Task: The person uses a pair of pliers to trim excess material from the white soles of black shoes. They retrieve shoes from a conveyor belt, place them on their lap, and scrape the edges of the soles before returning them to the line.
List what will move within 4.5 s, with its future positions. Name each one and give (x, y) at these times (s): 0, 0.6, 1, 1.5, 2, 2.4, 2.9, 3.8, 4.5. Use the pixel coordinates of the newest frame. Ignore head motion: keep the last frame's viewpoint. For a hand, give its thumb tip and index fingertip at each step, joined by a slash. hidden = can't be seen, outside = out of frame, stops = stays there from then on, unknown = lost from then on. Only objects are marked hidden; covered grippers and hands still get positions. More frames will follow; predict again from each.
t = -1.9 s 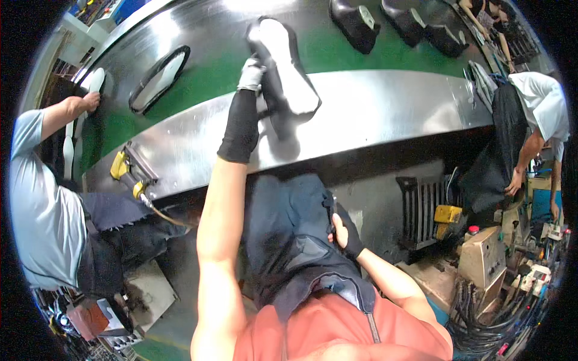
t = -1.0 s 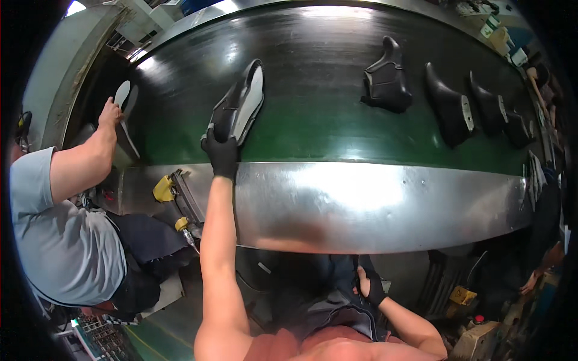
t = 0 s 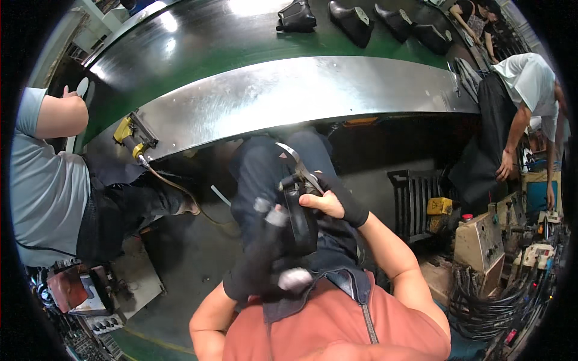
black ankle boot with white sole: (298, 221) (295, 235) (294, 230) (281, 193) (289, 195) (285, 189) (294, 191) (292, 194) (291, 187)
metal pliers: (301, 169) (290, 196) (318, 206) (310, 157) (300, 190) (302, 188) (308, 185) (311, 215) (289, 231)
left hand: (299, 253)/(286, 208) (286, 222)/(289, 214) (288, 227)/(285, 220) (252, 180)/(268, 176) (281, 218)/(275, 196) (295, 202)/(270, 183) (277, 173)/(275, 167) (285, 218)/(293, 211) (294, 222)/(292, 212)
right hand: (297, 199)/(298, 189) (293, 234)/(289, 202) (305, 255)/(309, 204) (293, 196)/(306, 145) (312, 192)/(325, 189) (308, 193)/(319, 194) (312, 180)/(331, 197) (318, 222)/(326, 219) (306, 237)/(309, 228)

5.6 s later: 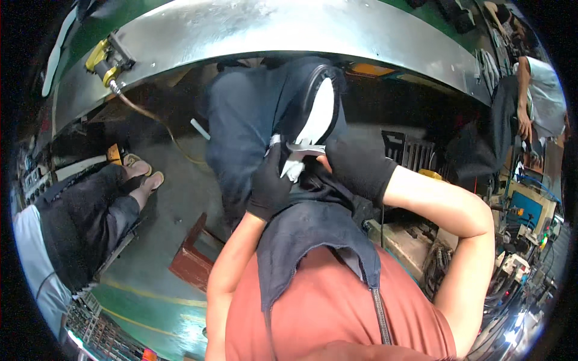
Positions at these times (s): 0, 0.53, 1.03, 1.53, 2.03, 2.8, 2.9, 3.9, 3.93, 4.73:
black ankle boot with white sole: (309, 119) (290, 107) (297, 116) (300, 114) (309, 115) (274, 123) (264, 120) outside stops
metal pliers: (314, 150) (328, 142) (338, 145) (345, 126) (331, 134) (339, 162) (332, 166) (322, 122) (322, 122) (319, 128)
left hand: (301, 167)/(278, 140) (289, 127)/(267, 105) (273, 112)/(277, 123) (302, 111)/(287, 92) (315, 157)/(306, 125) (277, 119)/(280, 108) (252, 115)/(264, 114) (255, 161)/(258, 165) stops
right hand: (321, 159)/(336, 152) (335, 154)/(352, 152) (345, 154)/(348, 158) (354, 136)/(363, 137) (330, 157)/(340, 148) (341, 167)/(332, 176) (335, 172)/(327, 183) (322, 124)/(319, 108) (323, 125)/(320, 110) (322, 133)/(319, 141)

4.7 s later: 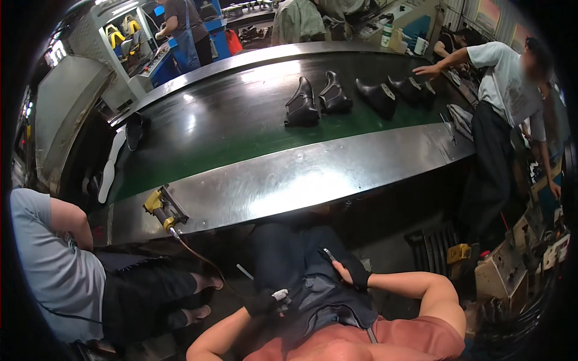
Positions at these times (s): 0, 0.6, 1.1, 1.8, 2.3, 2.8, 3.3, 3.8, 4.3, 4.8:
metal pliers: (331, 258) (331, 255) (332, 254) (342, 253) (339, 251) (338, 251) (335, 251) (340, 162) (342, 170) (342, 170)
right hand: (334, 261)/(335, 268) (335, 260)/(334, 263) (334, 258)/(331, 255) (344, 257)/(347, 267) (341, 255)/(347, 267) (341, 252)/(345, 268) (339, 254)/(340, 260) (342, 178)/(347, 170) (292, 225)/(304, 196) (293, 192)/(302, 172)

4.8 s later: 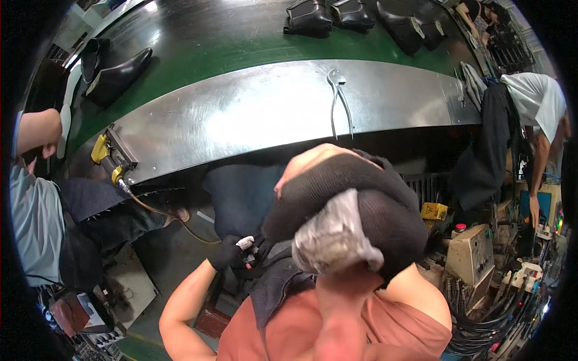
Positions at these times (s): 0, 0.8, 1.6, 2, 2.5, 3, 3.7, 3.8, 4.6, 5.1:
black ankle boot with white sole: (117, 79) (117, 79) (123, 70) (197, 195) (292, 279) (285, 278) (284, 253) (276, 217) (279, 214) (292, 206)
metal pliers: (339, 99) (339, 99) (339, 99) (339, 99) (339, 99) (339, 99) (339, 99) (339, 99) (342, 90) (325, 198)
left hand: (250, 240)/(256, 248) (129, 87)/(115, 75) (127, 76)/(124, 86) (170, 219)/(172, 207) (282, 285)/(278, 260) (277, 282)/(275, 272) (275, 227)/(271, 213) (268, 213)/(263, 197) (273, 231)/(260, 213) (297, 224)/(275, 205)
right hand: (291, 305)/(309, 189) (296, 200)/(306, 183) (299, 196)/(307, 181) (256, 239)/(264, 193) (291, 267)/(269, 234) (284, 286)/(273, 254) (296, 273)/(291, 236) (283, 256)/(290, 209) (336, 109)/(346, 108) (340, 203)/(338, 210)

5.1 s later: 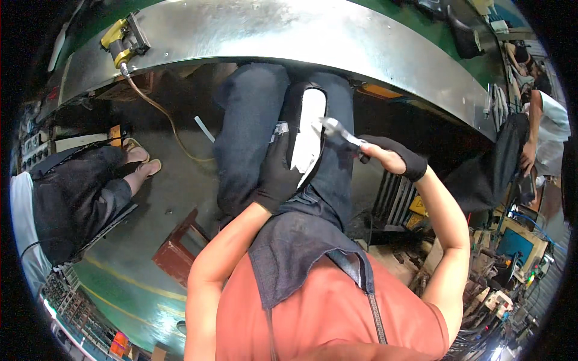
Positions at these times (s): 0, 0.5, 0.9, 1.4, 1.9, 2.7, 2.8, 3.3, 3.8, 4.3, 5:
black ankle boot with white sole: (306, 135) (304, 140) (301, 138) (312, 136) (313, 130) (309, 141) (283, 153) (301, 122) (289, 115) (278, 116) (301, 123)
metal pliers: (347, 136) (319, 131) (305, 136) (324, 138) (312, 142) (344, 172) (377, 172) (322, 165) (331, 154) (312, 154) (325, 147)
left hand: (305, 157)/(288, 129) (292, 133)/(288, 119) (294, 148)/(283, 128) (300, 158)/(283, 146) (305, 164)/(288, 150) (292, 188)/(269, 157) (264, 185)/(246, 151) (290, 165)/(276, 139) (284, 146)/(286, 140) (272, 125)/(275, 127) (277, 119)/(298, 121)
right hand: (362, 145)/(355, 154) (333, 139)/(344, 142) (320, 146)/(329, 144) (338, 152)/(348, 162) (325, 155)/(338, 161) (353, 182)/(359, 186) (378, 185)/(381, 195) (333, 175)/(336, 178) (332, 149)/(345, 164) (321, 170)/(321, 170) (333, 154)/(339, 167)

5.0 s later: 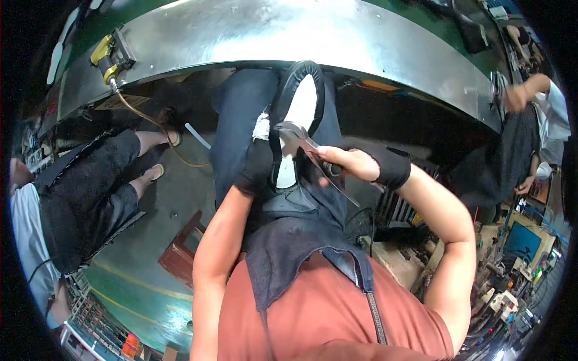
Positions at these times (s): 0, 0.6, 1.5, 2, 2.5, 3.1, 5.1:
black ankle boot with white sole: (295, 122) (288, 122) (294, 125) (282, 118) (257, 42) outside outside
metal pliers: (311, 150) (288, 172) (310, 147) (339, 172) (326, 158) (319, 129) (322, 126)
left hand: (264, 122)/(287, 122) (260, 132)/(255, 116) (287, 161)/(290, 152) (283, 146)/(284, 130) (239, 19)/(262, 22) (234, 152)/(235, 155) (240, 129)/(230, 148)
right hand: (319, 157)/(328, 170) (306, 191)/(311, 181) (324, 164)/(335, 155) (340, 184)/(335, 199) (327, 166)/(322, 178) (322, 139)/(319, 129) (323, 131)/(321, 129)

